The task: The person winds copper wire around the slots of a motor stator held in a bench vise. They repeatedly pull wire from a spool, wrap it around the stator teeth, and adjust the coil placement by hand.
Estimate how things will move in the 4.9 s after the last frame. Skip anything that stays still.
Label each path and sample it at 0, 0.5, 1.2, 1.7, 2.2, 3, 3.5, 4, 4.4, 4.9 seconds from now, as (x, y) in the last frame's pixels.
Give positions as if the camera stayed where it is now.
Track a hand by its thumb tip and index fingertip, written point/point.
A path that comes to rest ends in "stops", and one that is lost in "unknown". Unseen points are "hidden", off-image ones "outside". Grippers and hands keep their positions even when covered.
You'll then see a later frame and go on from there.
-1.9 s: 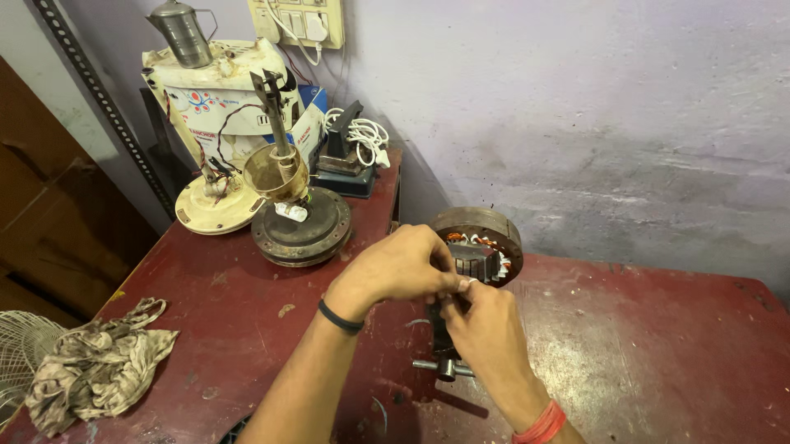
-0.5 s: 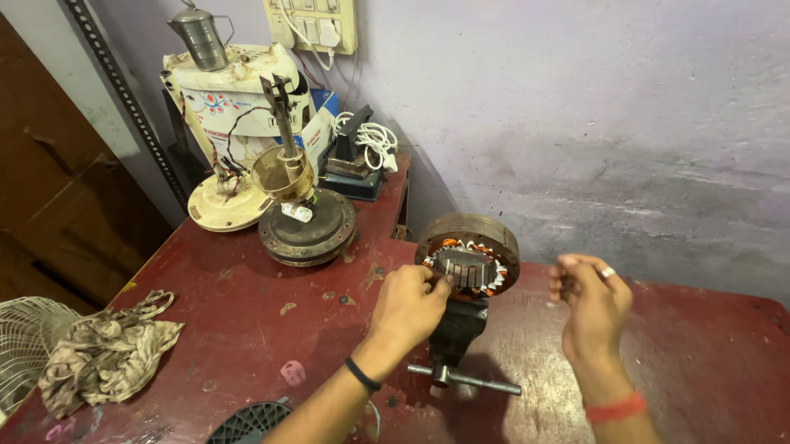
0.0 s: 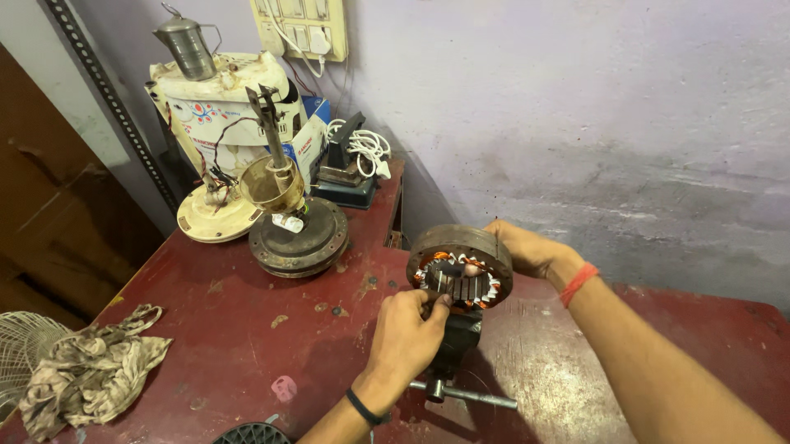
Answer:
thin copper wire strand: (439, 285) (440, 283) hidden hidden (413, 349) (422, 332) (426, 325) stops
left hand: (445, 297)/(439, 308) (447, 294)/(443, 303) (411, 335)/(411, 353) (397, 303)/(404, 335) (397, 283)/(407, 328) (422, 300)/(424, 336) (433, 323)/(424, 356) (434, 332)/(429, 373) (437, 339)/(432, 383) (434, 340)/(427, 381)
right hand: (473, 261)/(472, 265) (463, 279)/(441, 261) (453, 279)/(430, 255) (447, 286)/(421, 252) (459, 277)/(446, 246) (453, 273)/(437, 252) unknown

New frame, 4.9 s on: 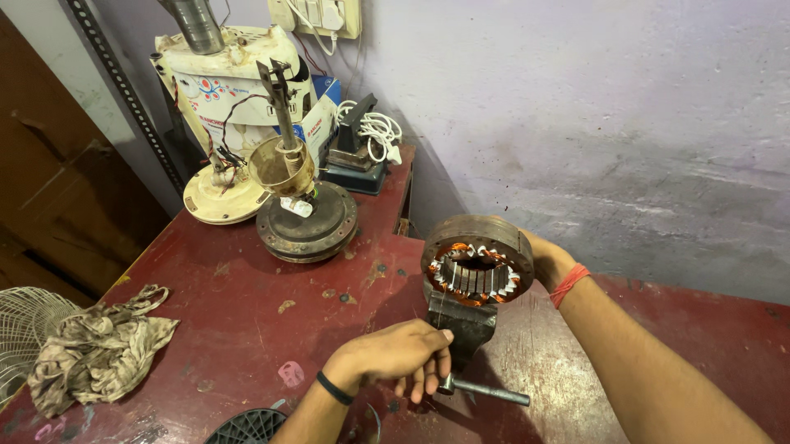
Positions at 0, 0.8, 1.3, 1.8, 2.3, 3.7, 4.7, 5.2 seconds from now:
left hand: (448, 333)/(439, 375) (414, 309)/(392, 263) (445, 298)/(450, 243) (445, 300)/(453, 245) (442, 305)/(450, 237) (333, 360)/(325, 267) (282, 275)/(346, 252) (410, 203)/(434, 217)
right hand: (468, 245)/(455, 233) (463, 268)/(445, 246) (459, 268)/(443, 246) (477, 241)/(460, 233) (544, 327)/(537, 321) (700, 398)/(614, 307) (686, 355)/(577, 305) (443, 315)/(470, 280)

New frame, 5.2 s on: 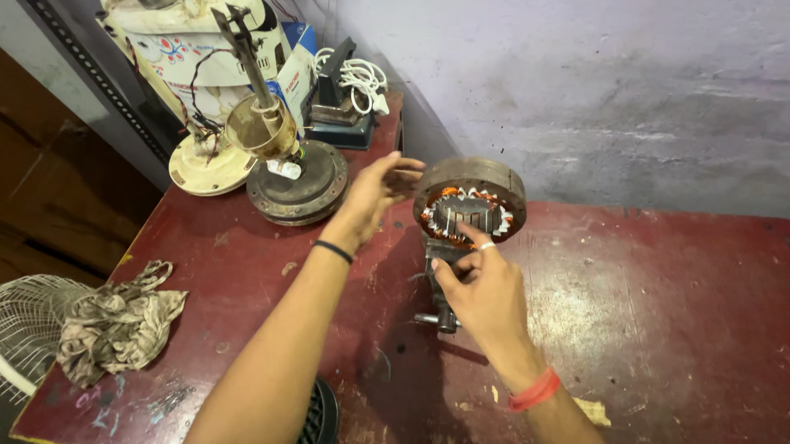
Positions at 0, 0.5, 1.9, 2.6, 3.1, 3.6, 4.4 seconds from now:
left hand: (396, 153)/(423, 167) (428, 168)/(448, 186) (449, 241)/(438, 167) (462, 288)/(457, 244) (468, 301)/(455, 246) (457, 301)/(456, 246) (467, 273)/(451, 248)
right hand: (437, 263)/(462, 227) (437, 265)/(464, 222) (443, 274)/(450, 245) (476, 189)/(472, 196) (469, 215)/(458, 204) (470, 199)/(466, 203) (468, 186)/(459, 189)

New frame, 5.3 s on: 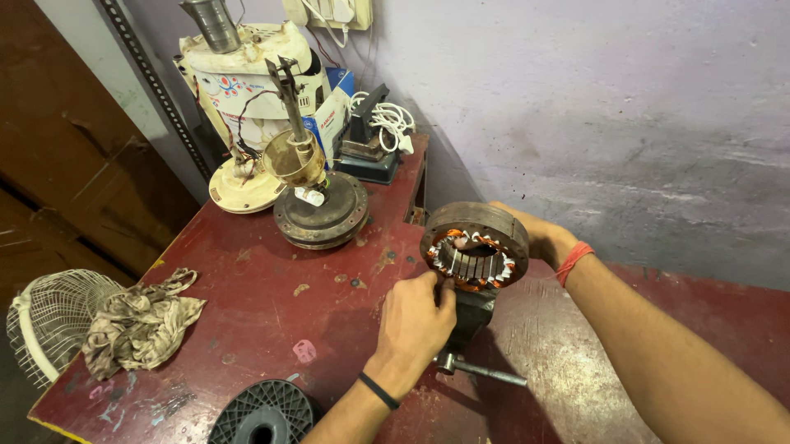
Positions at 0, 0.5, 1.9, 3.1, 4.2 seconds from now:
left hand: (448, 283)/(437, 295) (444, 283)/(435, 296) (456, 310)/(455, 278) (450, 276)/(415, 237) (447, 279)/(450, 237)
right hand: (474, 227)/(465, 226) (482, 229)/(471, 222) (468, 256)/(450, 230) (473, 252)/(455, 231) (486, 289)/(520, 269)

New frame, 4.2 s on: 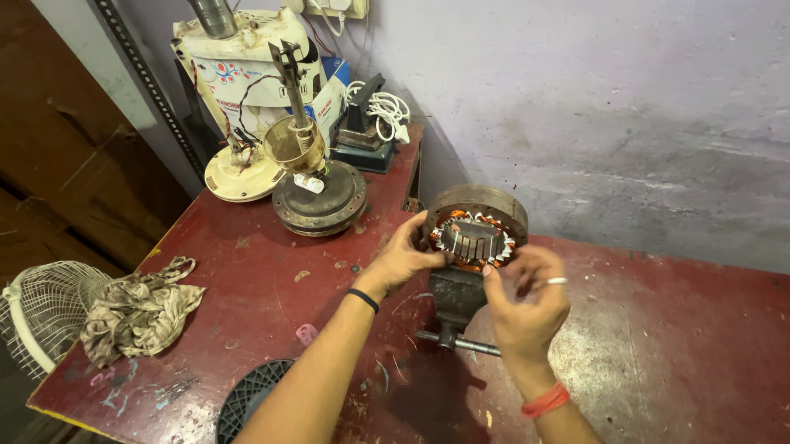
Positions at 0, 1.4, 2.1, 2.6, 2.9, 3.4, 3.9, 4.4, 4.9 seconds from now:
left hand: (449, 258)/(453, 218) (444, 256)/(450, 214) (452, 258)/(451, 202) (495, 366)/(480, 429) (502, 336)/(505, 383) (441, 340)/(427, 350) (394, 358)/(399, 329) (355, 408)/(367, 404) (363, 381)/(372, 371)
right hand: (488, 265)/(520, 245) (457, 251)/(470, 223) (459, 259)/(467, 227) (533, 367)/(495, 309) (527, 315)/(461, 346) (481, 337)/(473, 338) (417, 392)/(425, 363) (426, 404)/(424, 390) (390, 390)/(399, 353)

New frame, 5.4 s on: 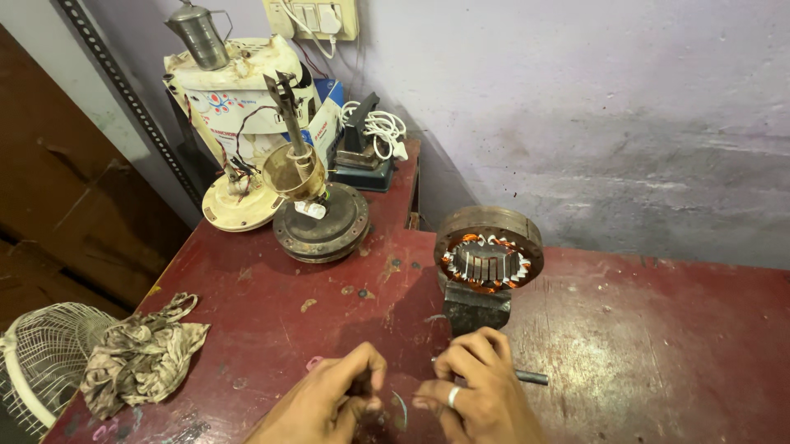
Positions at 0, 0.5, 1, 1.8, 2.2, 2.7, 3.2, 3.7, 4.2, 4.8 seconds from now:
black plastic wire spool: (301, 435) (301, 435) (301, 435) (336, 320) (377, 306) (369, 305) (348, 313) (309, 286) (256, 278) (212, 274)
thin copper wire strand: hidden hidden hidden hidden hidden hidden (376, 351) (376, 347) (375, 343) (408, 314)
left hand: (356, 401)/(372, 381) (320, 409)/(332, 393) (311, 426)/(318, 375) (246, 298)/(307, 275) (336, 310)/(322, 272) (339, 319)/(310, 257) (264, 301)/(310, 286) (215, 281)/(272, 283) (166, 272)/(215, 262) (116, 272)/(211, 246)
right hand: (423, 404)/(425, 395) (473, 391)/(476, 383) (478, 417)/(473, 389) outside/(381, 406) (390, 363)/(389, 348) (375, 351)/(379, 340) (379, 364)/(373, 364) (355, 340)/(401, 266) (425, 375)/(420, 392) (441, 402)/(449, 319)

